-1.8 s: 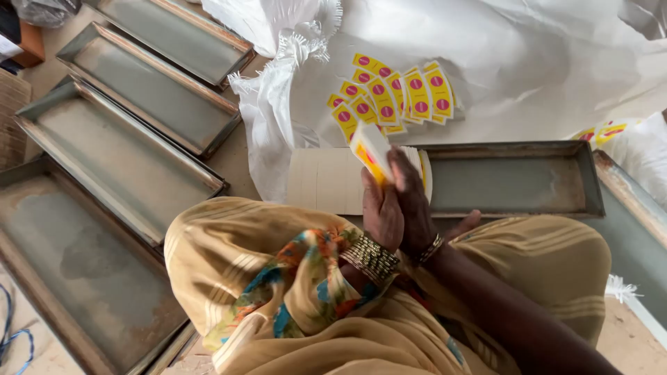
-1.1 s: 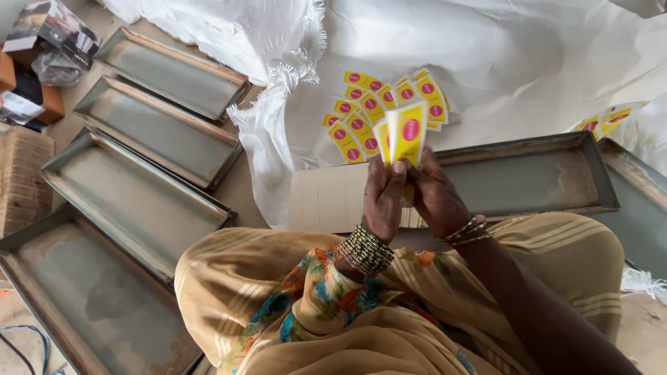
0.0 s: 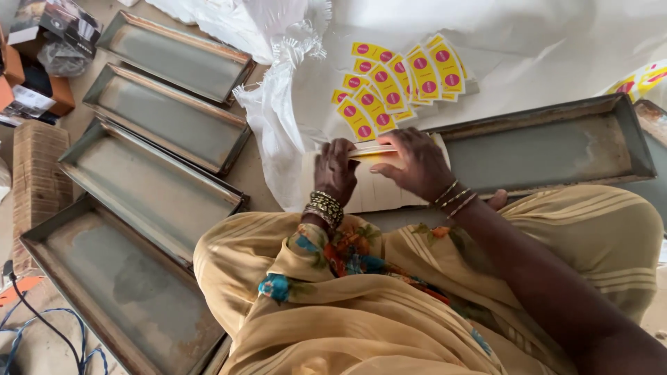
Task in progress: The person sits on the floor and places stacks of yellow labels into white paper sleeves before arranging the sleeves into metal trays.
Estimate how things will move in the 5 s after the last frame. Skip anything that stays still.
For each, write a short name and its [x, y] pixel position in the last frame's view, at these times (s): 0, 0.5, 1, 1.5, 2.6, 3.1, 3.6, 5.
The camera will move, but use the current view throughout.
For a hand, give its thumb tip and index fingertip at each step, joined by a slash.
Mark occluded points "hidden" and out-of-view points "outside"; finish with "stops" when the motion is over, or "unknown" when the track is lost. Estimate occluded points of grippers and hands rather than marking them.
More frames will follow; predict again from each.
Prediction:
stack of yellow labels: [372, 153] [368, 146] [521, 194] [596, 234] [641, 234] [628, 217] [657, 235] [450, 165]
left hand: [358, 161]/[353, 150] [350, 158]/[345, 151] [482, 202]/[475, 188] [555, 234]/[563, 203] [577, 228]/[586, 220] [598, 227]/[619, 195] [582, 232]/[610, 219] [444, 150]/[435, 116]
right hand: [373, 168]/[381, 138] [385, 151]/[384, 139] [564, 216]/[574, 203] [651, 245]/outside outside [628, 249]/[648, 193] outside [457, 170]/[462, 182]

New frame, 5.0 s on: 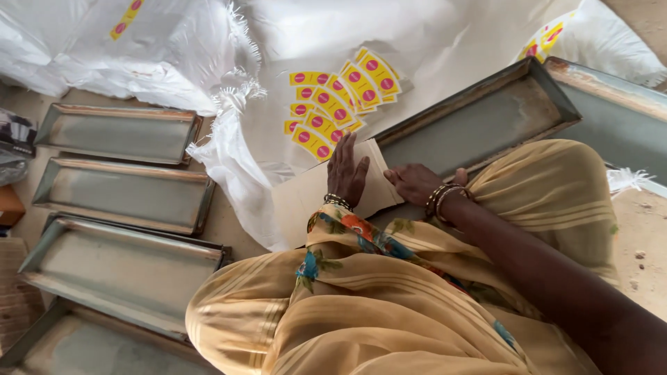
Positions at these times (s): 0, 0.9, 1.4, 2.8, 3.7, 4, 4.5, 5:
stack of yellow labels: [371, 80] [371, 80] [371, 80] [371, 80] [361, 87] [360, 89] [341, 90] [346, 165]
left hand: [368, 160]/[352, 134] [382, 165]/[367, 137] [350, 151]/[346, 137] [367, 156]/[365, 157] [340, 99]/[322, 108] [340, 96]/[321, 106] [316, 90]/[321, 87] [325, 188]/[322, 179]
right hand: [387, 174]/[396, 183] [385, 196]/[389, 177] [384, 212]/[386, 183] [377, 115]/[385, 103] [364, 85]/[370, 95] [357, 96]/[360, 97] [346, 96]/[343, 95] [335, 196]/[335, 176]

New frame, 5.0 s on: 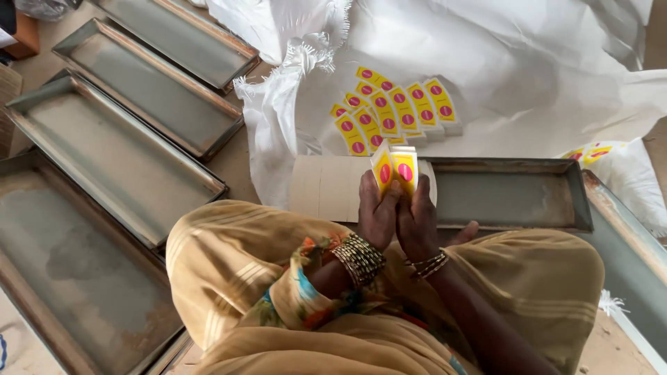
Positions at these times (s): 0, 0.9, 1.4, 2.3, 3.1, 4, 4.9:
stack of yellow labels: [396, 175] [394, 177] [514, 232] [557, 292] [559, 275] [537, 287] [533, 280]
left hand: [397, 184]/[394, 175] [381, 167]/[388, 146] [482, 237]/[478, 220] [529, 285]/[533, 265] [538, 283]/[551, 259] [512, 280]/[512, 259] [500, 273]/[515, 253]
right hand: [403, 194]/[410, 178] [394, 182]/[397, 147] [546, 253]/[559, 227] [637, 325]/[623, 289] [555, 290]/[587, 250] [558, 303]/[573, 293] [552, 292]/[574, 280]

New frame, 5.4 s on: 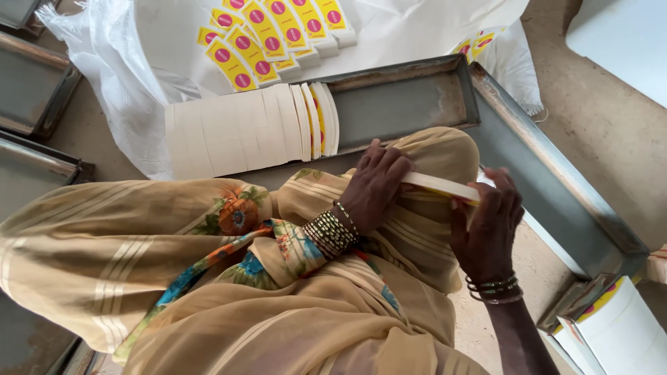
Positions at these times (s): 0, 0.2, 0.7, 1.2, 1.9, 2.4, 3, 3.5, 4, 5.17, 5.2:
stack of yellow labels: [440, 187] [442, 186] [445, 184] [477, 189] [450, 177] [454, 175] [418, 97] [344, 123] [338, 119] [341, 127] [341, 127]
left hand: [401, 185]/[408, 165] [404, 183]/[408, 166] [441, 189]/[445, 171] [424, 186]/[428, 165] [411, 175]/[416, 157] [423, 172]/[427, 149] [347, 127]/[344, 125] [325, 106]/[319, 76] [334, 111]/[323, 75] [315, 116]/[312, 95] [314, 116]/[311, 95]
right hand: [456, 200]/[475, 181] [455, 196]/[481, 169] [457, 197]/[472, 179] [481, 200]/[510, 182] [462, 192]/[478, 176] [461, 191]/[473, 173] [412, 112]/[420, 106] [338, 130]/[347, 127] [333, 142]/[341, 126] [339, 149]/[343, 133] [338, 149]/[342, 133]

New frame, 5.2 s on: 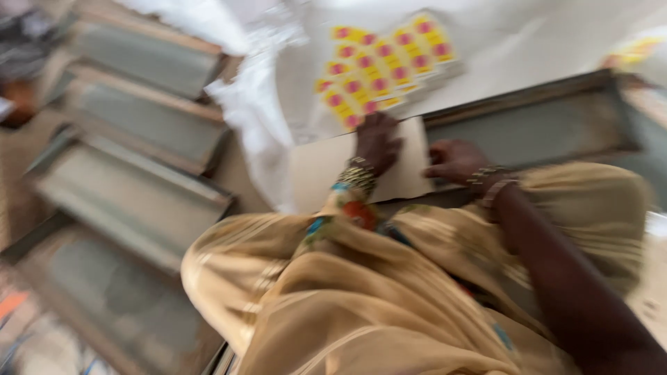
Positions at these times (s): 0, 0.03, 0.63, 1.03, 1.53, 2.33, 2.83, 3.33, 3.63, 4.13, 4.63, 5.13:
left hand: [401, 142]/[398, 123] [400, 143]/[396, 123] [309, 150]/[306, 147] [355, 143]/[338, 123] [381, 144]/[375, 131] [408, 134]/[402, 121] [410, 138]/[404, 126] [410, 137]/[398, 128] [416, 153]/[406, 120] [415, 156]/[399, 125] [390, 139]/[372, 113] [368, 153]/[353, 137]
right hand: [426, 174]/[432, 156] [426, 174]/[432, 156] [420, 176]/[428, 161] [420, 176]/[425, 161] [419, 179]/[420, 150] [415, 164]/[417, 153] [416, 161]/[417, 147] [415, 160]/[422, 148] [417, 159]/[419, 151] [422, 156]/[418, 150] [417, 150]/[414, 144] [432, 152]/[429, 145]

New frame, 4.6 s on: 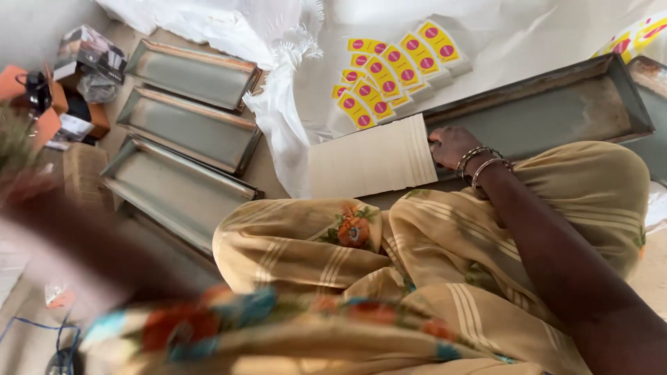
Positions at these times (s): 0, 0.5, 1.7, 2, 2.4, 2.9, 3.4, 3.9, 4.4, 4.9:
left hand: [400, 136]/[384, 113] [379, 150]/[367, 136] [378, 153]/[363, 131] [420, 153]/[403, 124] [427, 148]/[416, 125] [427, 154]/[421, 120] [403, 120]/[396, 109] [369, 74]/[356, 65] [379, 78]/[362, 63] [399, 81]/[383, 55]
right hand: [431, 148]/[430, 142] [449, 149]/[447, 144] [435, 161]/[445, 157] [434, 165]/[445, 160] [430, 166]/[439, 146] [436, 175]/[425, 166] [428, 125]/[426, 121] [420, 96]/[426, 80] [420, 93]/[428, 81] [423, 38]/[429, 42]

